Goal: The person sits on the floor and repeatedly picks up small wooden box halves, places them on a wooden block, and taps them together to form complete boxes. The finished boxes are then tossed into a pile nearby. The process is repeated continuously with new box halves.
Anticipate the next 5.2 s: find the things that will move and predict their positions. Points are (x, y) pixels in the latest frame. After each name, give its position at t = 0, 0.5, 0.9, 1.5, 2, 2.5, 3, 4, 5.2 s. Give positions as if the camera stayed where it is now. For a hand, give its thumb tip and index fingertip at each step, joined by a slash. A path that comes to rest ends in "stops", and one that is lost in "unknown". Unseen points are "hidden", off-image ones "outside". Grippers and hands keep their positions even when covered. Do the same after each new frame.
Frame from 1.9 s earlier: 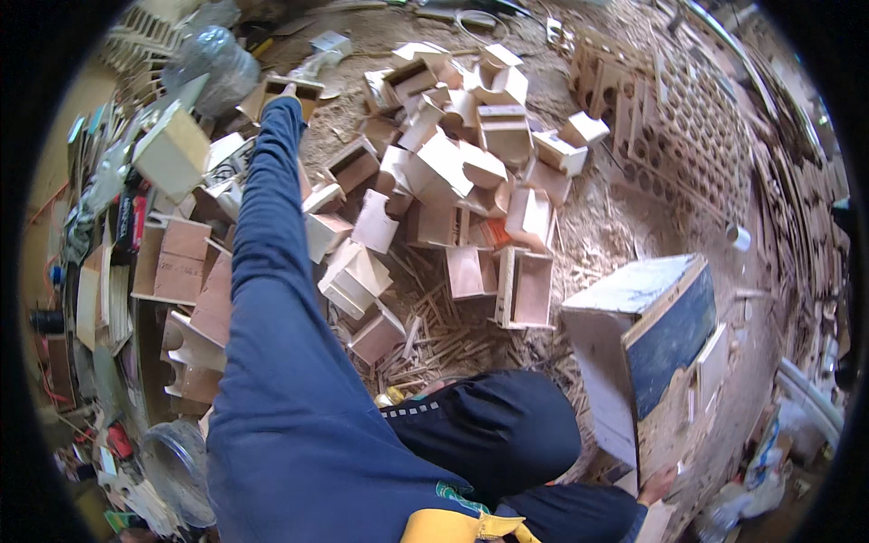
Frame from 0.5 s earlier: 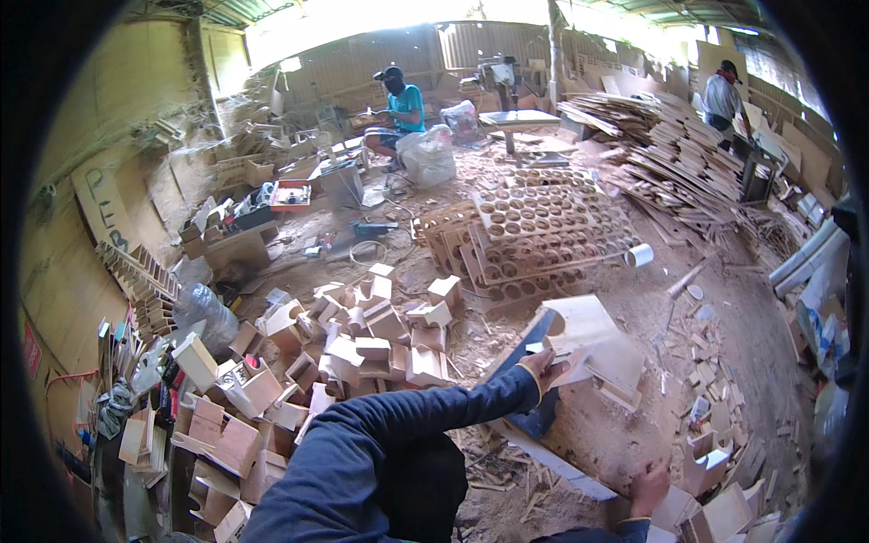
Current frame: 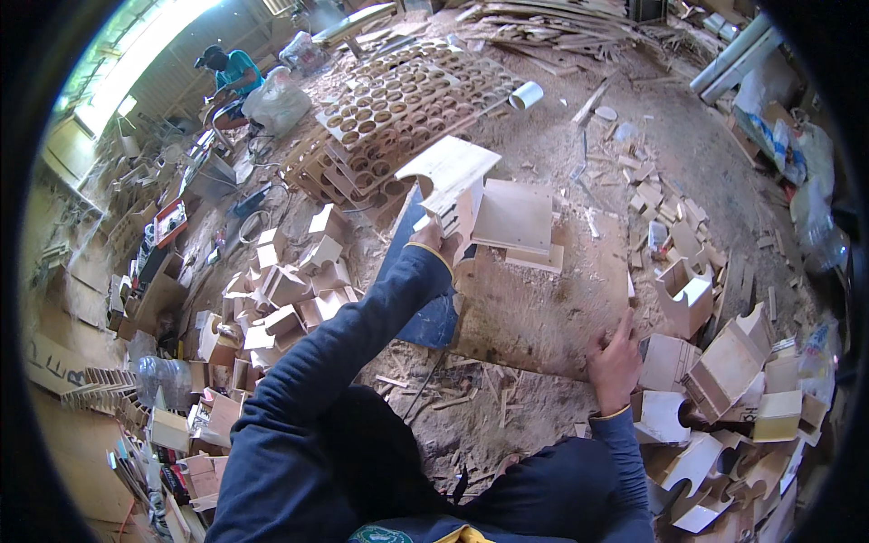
large plywood box with arched cutout and black print: (449, 183) (460, 162) (468, 141) (386, 137) (436, 227) (450, 173) (453, 172) (453, 170) (456, 163)
left hand: (457, 237)/(444, 227) (468, 209)/(449, 213) (466, 175)/(457, 175) (508, 163)/(494, 147) (416, 210)/(410, 148) (466, 225)/(414, 158) (468, 214)/(417, 149) (471, 213)/(418, 149) (472, 205)/(422, 142)
right hand: (602, 332)/(635, 307) (601, 335)/(636, 308) (590, 327)/(607, 324) (580, 313)/(613, 301) (599, 324)/(625, 309) (608, 331)/(636, 308) (614, 331)/(638, 309) stops

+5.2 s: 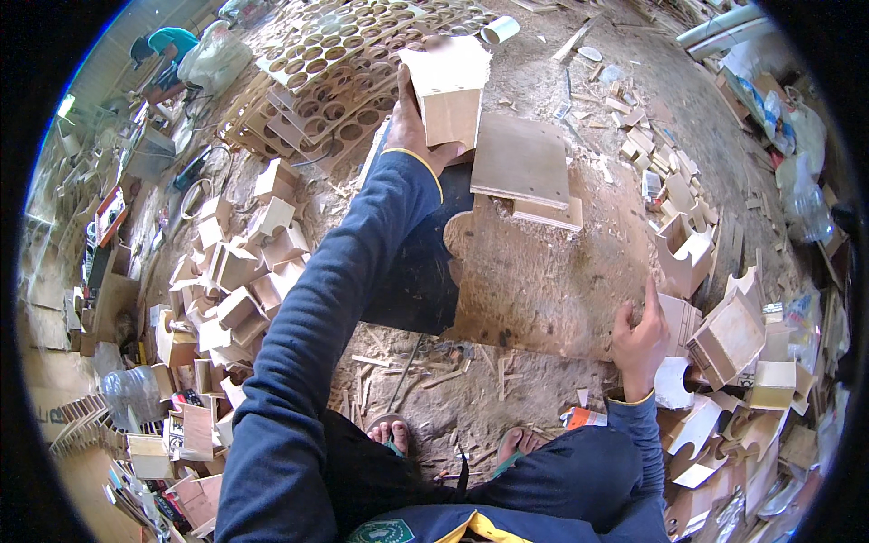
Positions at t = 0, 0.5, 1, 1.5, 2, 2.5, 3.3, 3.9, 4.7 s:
large plywood box with arched cutout and black print: (447, 92) (454, 86) (470, 76) (487, 71) (486, 64) (220, 110) (188, 378) stops
small plywood box with reddish panel: hidden hidden (209, 379) (209, 379) (209, 379) (209, 379) (206, 369) (312, 163) (453, 120)
left hand: (459, 147)/(395, 69) (479, 141)/(417, 72) (488, 139)/(436, 59) (507, 128)/(458, 53) (500, 103)/(467, 49) (279, 121)/(225, 121) (199, 371)/(184, 359) (293, 203)/(294, 183) (451, 169)/(437, 161)
right hand: (629, 305)/(655, 277) (633, 307)/(655, 279) (649, 291)/(662, 266) (658, 279)/(668, 256) (666, 279)/(675, 255) (661, 276)/(672, 262) (671, 282)/(679, 262) (642, 295)/(659, 269) (624, 301)/(651, 273)

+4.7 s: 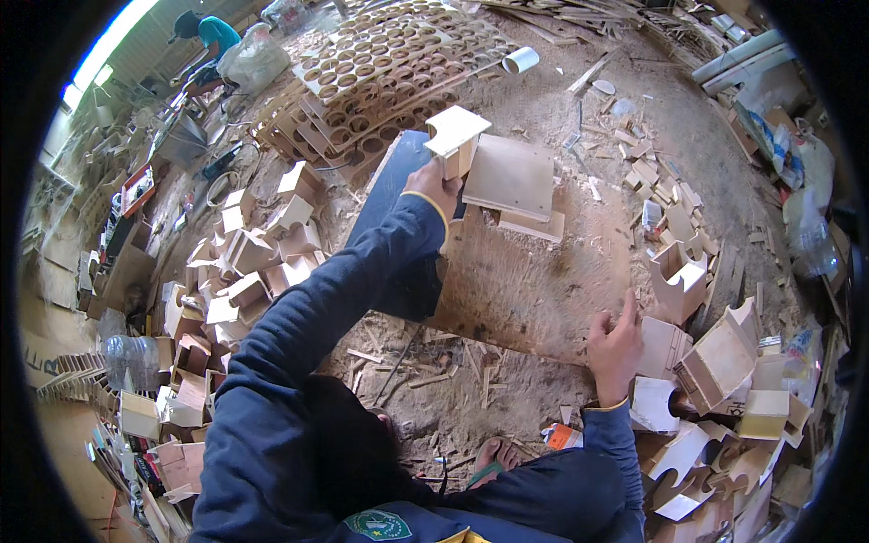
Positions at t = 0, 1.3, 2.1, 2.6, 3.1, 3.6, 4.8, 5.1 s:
small plywood box with reddish panel: (456, 138) (465, 114) (423, 180) (449, 150) (460, 128) (439, 93) (357, 253) (357, 253)
left hand: (453, 183)/(442, 174) (471, 148)/(460, 137) (427, 168)/(406, 95) (445, 185)/(450, 132) (460, 154)/(457, 109) (437, 111)/(428, 76) (324, 269)/(302, 265) (331, 261)/(310, 258)
right hand: (606, 315)/(635, 290) (608, 316)/(635, 292) (608, 316)/(635, 290) (607, 316)/(633, 291) (609, 321)/(633, 295) (625, 320)/(641, 292) (638, 317)/(650, 295) (628, 317)/(643, 293)

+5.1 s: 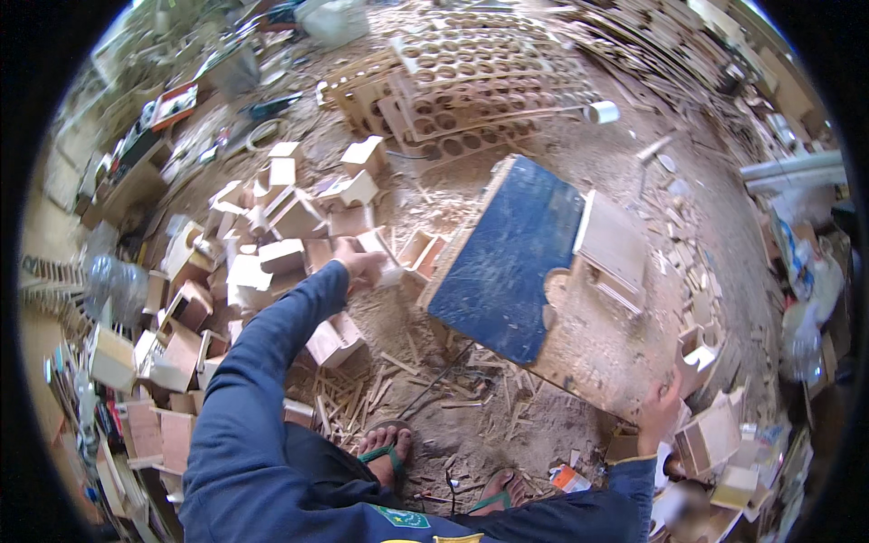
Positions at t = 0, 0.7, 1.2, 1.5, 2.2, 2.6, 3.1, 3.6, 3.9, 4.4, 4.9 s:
small pale plywood box with arched cutout: (379, 255) (601, 188) (604, 182) (600, 176) (562, 222) (539, 231) (592, 202) (598, 168) (529, 110) (395, 295) (361, 266)
small plywood box with notched side: (348, 190) (348, 190) (348, 190) (348, 190) (348, 190) (348, 190) (348, 190) (348, 190) (348, 190) (348, 190) (365, 186)
left hand: (385, 253)/(359, 242) (564, 216)/(579, 157) (570, 203)/(580, 145) (569, 195)/(578, 140) (565, 182)/(534, 166) (516, 155)/(489, 172) (552, 225)/(540, 217) (578, 191)/(566, 184) (495, 105)/(483, 98) (378, 232)/(372, 232) (367, 207)/(355, 175)

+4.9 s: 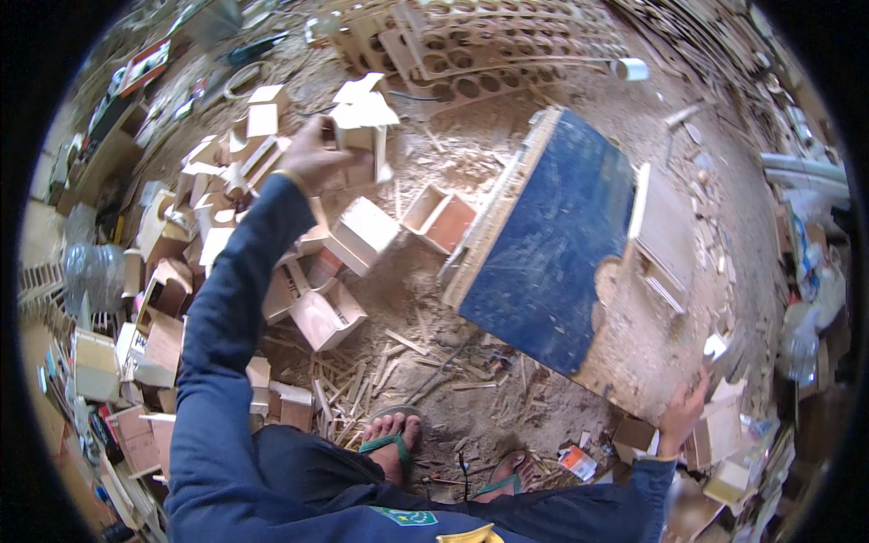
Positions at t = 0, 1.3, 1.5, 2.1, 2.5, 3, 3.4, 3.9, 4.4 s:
small plywood box with notched side: (364, 133) (644, 117) (641, 64) (567, 204) (599, 157) (610, 131) (640, 115) (409, 203) (393, 298)
left hand: (368, 160)/(351, 120) (632, 139)/(647, 84) (647, 67)/(633, 22) (605, 98)/(542, 120) (605, 213)/(580, 205) (613, 178)/(589, 168) (636, 140)/(620, 117) (407, 165)/(405, 162) (367, 170)/(332, 161)
right hand: (686, 386)/(700, 367) (669, 383)/(696, 363) (669, 379)/(695, 361) (666, 377)/(693, 358) (667, 379)/(694, 360) (668, 385)/(695, 362) (672, 385)/(692, 361) (688, 386)/(699, 362) (689, 391)/(702, 367)

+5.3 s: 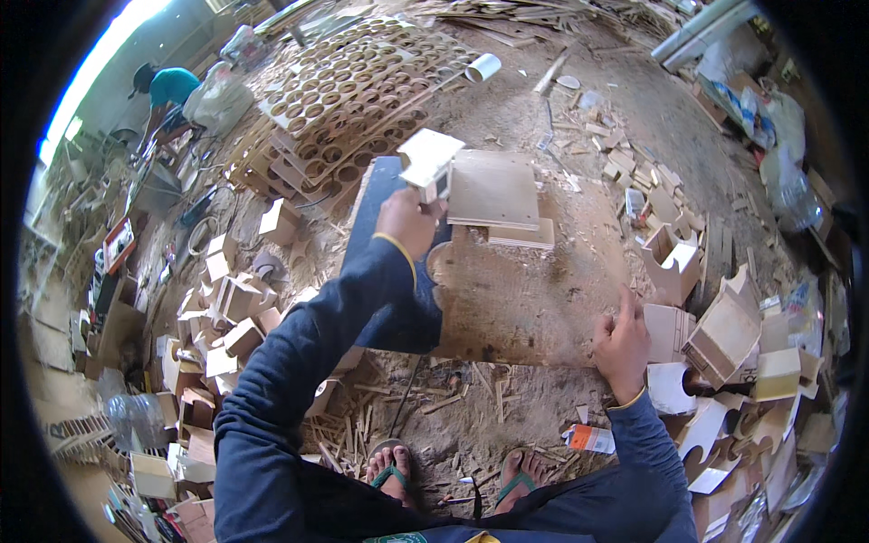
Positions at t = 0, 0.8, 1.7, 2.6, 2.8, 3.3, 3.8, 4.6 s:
small plywood box with black label: (430, 163) (402, 111) (392, 193) (437, 118) (382, 110) (372, 293) (368, 305) (368, 305)
small plywood box with pale top: (278, 221) (278, 221) (278, 221) (278, 221) (278, 221) (278, 221) (304, 212) (424, 191)
left hand: (443, 203)/(425, 206) (382, 97)/(378, 76) (391, 223)/(379, 143) (449, 147)/(430, 105) (393, 122)/(357, 106) (322, 247)/(308, 225) (307, 230)/(295, 203) (426, 236)/(416, 165)
right hand: (610, 316)/(627, 282) (587, 317)/(615, 288) (601, 315)/(619, 284) (611, 323)/(623, 285) (616, 321)/(625, 284) (636, 319)/(641, 285) (633, 310)/(644, 285) (618, 315)/(627, 284)

